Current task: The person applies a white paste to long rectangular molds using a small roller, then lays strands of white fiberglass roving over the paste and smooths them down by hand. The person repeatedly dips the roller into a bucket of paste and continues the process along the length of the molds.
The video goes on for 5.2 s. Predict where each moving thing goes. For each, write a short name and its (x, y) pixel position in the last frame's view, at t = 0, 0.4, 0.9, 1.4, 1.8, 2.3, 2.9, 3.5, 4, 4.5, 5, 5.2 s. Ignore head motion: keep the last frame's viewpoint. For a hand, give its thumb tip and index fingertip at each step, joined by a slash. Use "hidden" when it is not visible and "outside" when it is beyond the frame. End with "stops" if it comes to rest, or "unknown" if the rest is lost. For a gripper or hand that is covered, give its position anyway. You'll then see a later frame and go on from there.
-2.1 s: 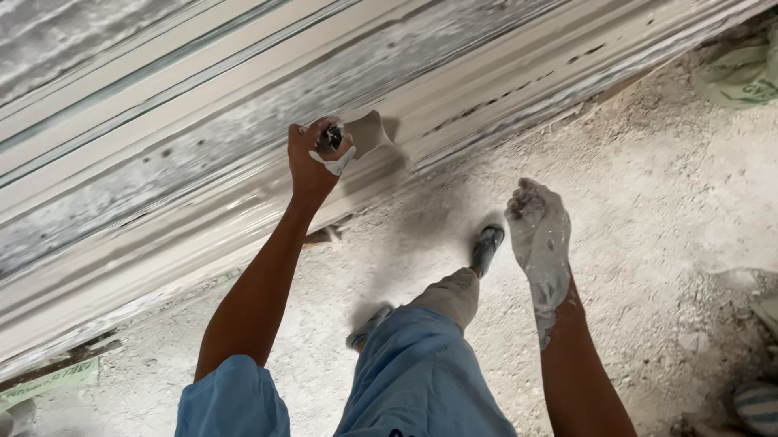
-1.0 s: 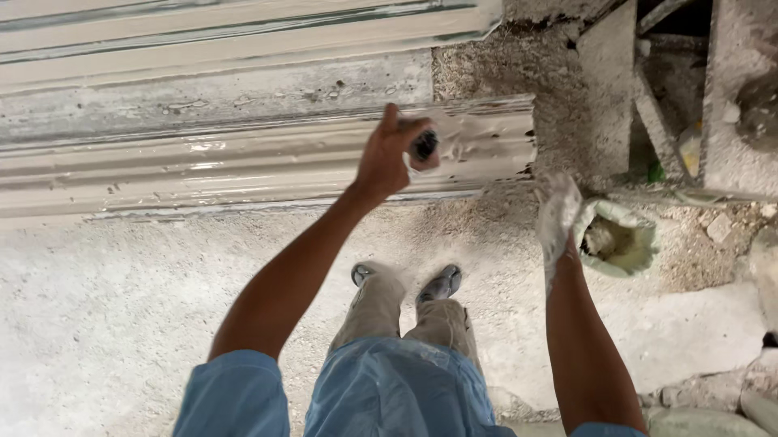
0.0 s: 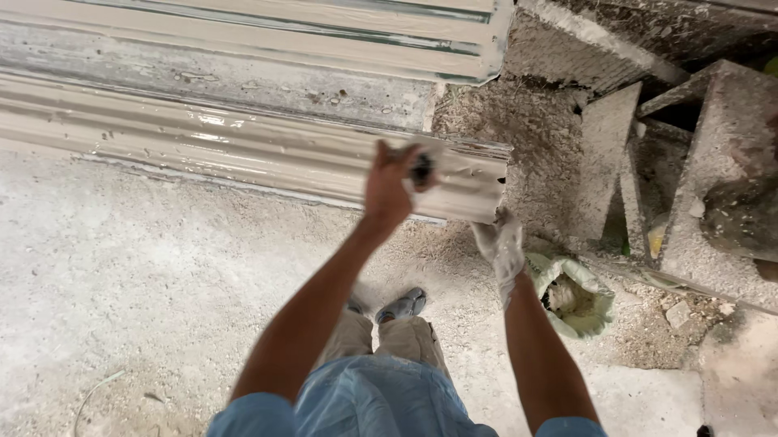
black-handled scraper: (422, 166) (466, 141) (388, 144) (128, 132) outside outside outside outside outside outside outside hidden
left hand: (425, 178)/(418, 150) (479, 159)/(473, 136) (380, 156)/(375, 125) (134, 146)/(107, 120) outside outside outside outside outside outside outside outside
right hand: (489, 196)/(476, 190) (517, 156)/(502, 153) (561, 163)/(545, 157) (300, 116)/(291, 115) (134, 84)/(129, 87) outside outside outside outside outside outside outside

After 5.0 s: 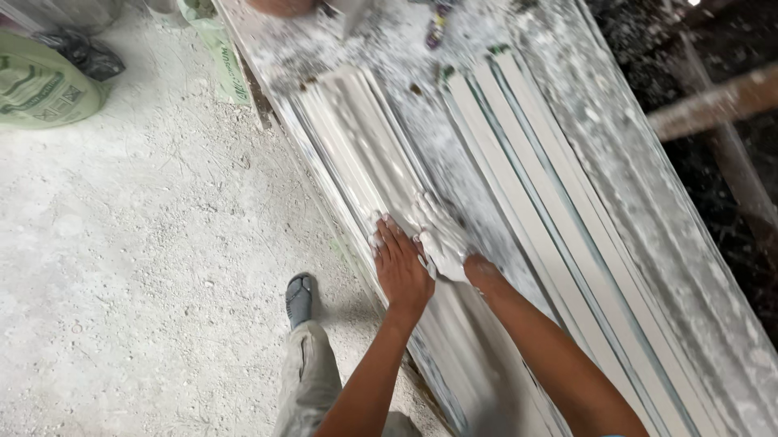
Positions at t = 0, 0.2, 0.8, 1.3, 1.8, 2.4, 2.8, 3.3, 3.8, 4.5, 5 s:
long plaster-coated cornice mold: (419, 261) (419, 261) (419, 261) (419, 261) (419, 261) (419, 261) (419, 261) (419, 261) (419, 261) outside outside
left hand: (418, 242)/(388, 220) (492, 376)/(463, 351) outside outside outside outside outside outside outside outside outside
right hand: (441, 242)/(438, 224) (519, 364)/(519, 353) outside outside outside outside outside outside outside outside outside

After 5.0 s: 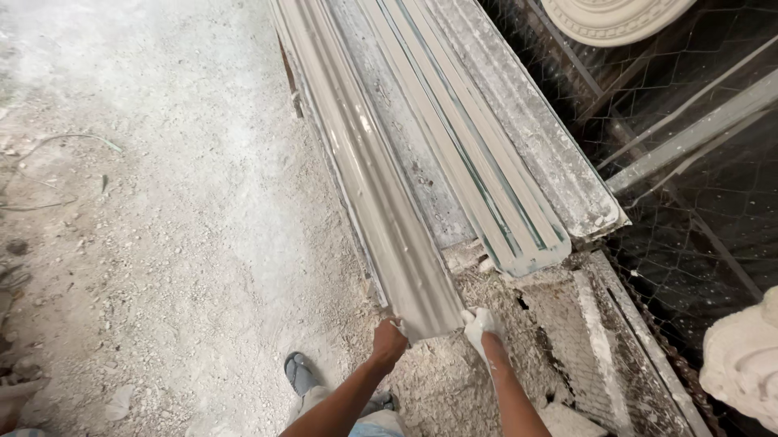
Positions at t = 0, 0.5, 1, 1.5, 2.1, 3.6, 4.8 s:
long plaster-coated cornice mold: (365, 158) (365, 162) (361, 160) (352, 130) (352, 130) hidden hidden
left hand: (402, 331)/(406, 329) (394, 332)/(396, 322) (388, 329)/(392, 327) (341, 341)/(342, 340) outside outside unknown
right hand: (465, 312)/(468, 312) (466, 313)/(470, 318) (468, 318)/(465, 322) outside outside unknown

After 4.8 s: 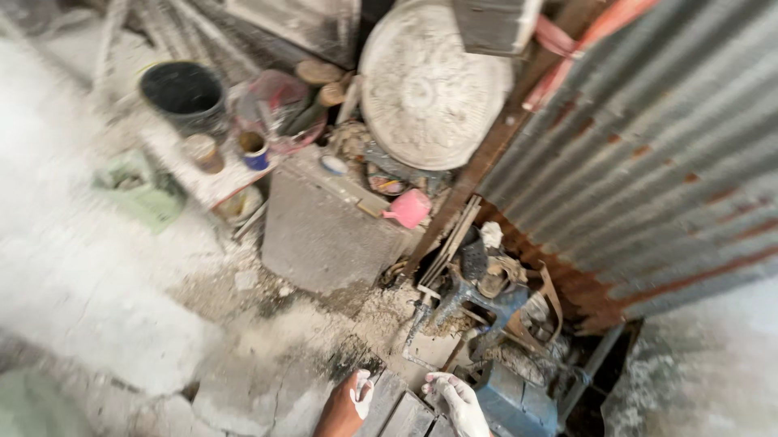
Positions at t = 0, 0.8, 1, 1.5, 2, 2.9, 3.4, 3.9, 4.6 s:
left hand: (369, 384)/(365, 376) (355, 340)/(352, 337) (360, 340)/(356, 338) (375, 312)/(375, 309) (401, 303)/(407, 303) (399, 303)/(403, 306) (402, 307)/(398, 299) (407, 299)/(405, 301) (390, 307)/(392, 302)
right hand: (440, 381)/(429, 379) (397, 337)/(387, 337) (386, 332)/(384, 334) (374, 296)/(371, 294) (404, 303)/(398, 303) (396, 302)/(394, 301) (395, 300)/(387, 296) (398, 304)/(395, 302) (385, 289)/(385, 296)

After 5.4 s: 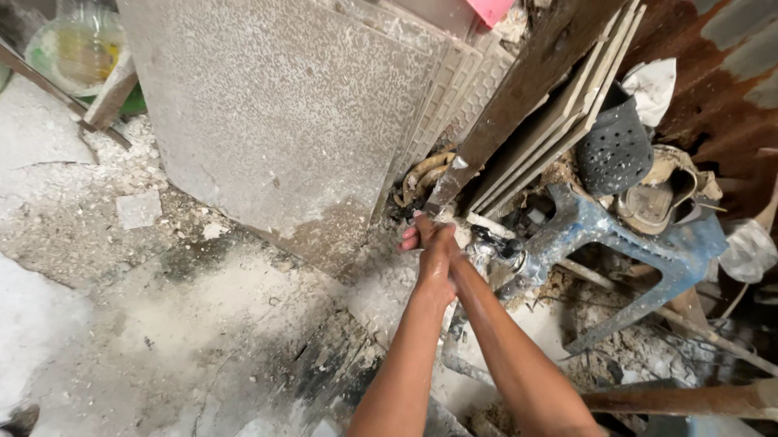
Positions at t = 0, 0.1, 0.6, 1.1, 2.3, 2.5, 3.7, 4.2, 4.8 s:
left hand: (446, 224)/(449, 224) (445, 226)/(443, 235) (445, 227)/(445, 232) (441, 267)/(432, 247) (467, 271)/(426, 265) (440, 241)/(446, 245) outside unknown
right hand: (417, 218)/(408, 239) (424, 226)/(413, 239) (424, 266)/(438, 255) (419, 227)/(424, 241) (395, 216)/(395, 236) (432, 238)/(417, 250) outside unknown

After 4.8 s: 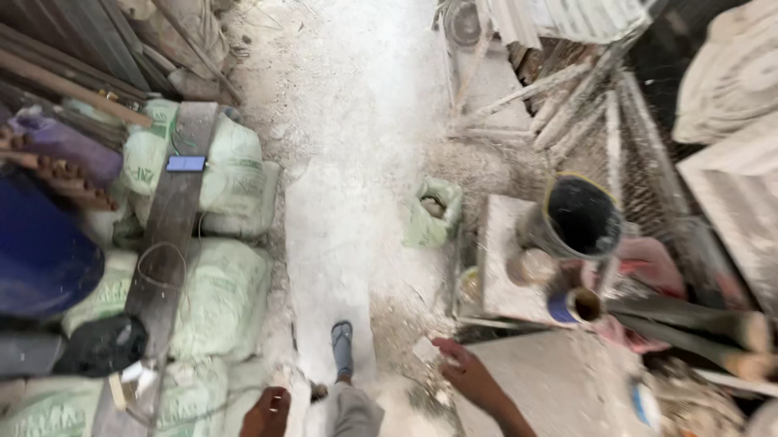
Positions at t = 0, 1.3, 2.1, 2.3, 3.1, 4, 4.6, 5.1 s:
left hand: (293, 388)/(290, 387) outside outside outside outside outside outside outside
right hand: (446, 364)/(442, 341) outside outside outside outside outside outside outside

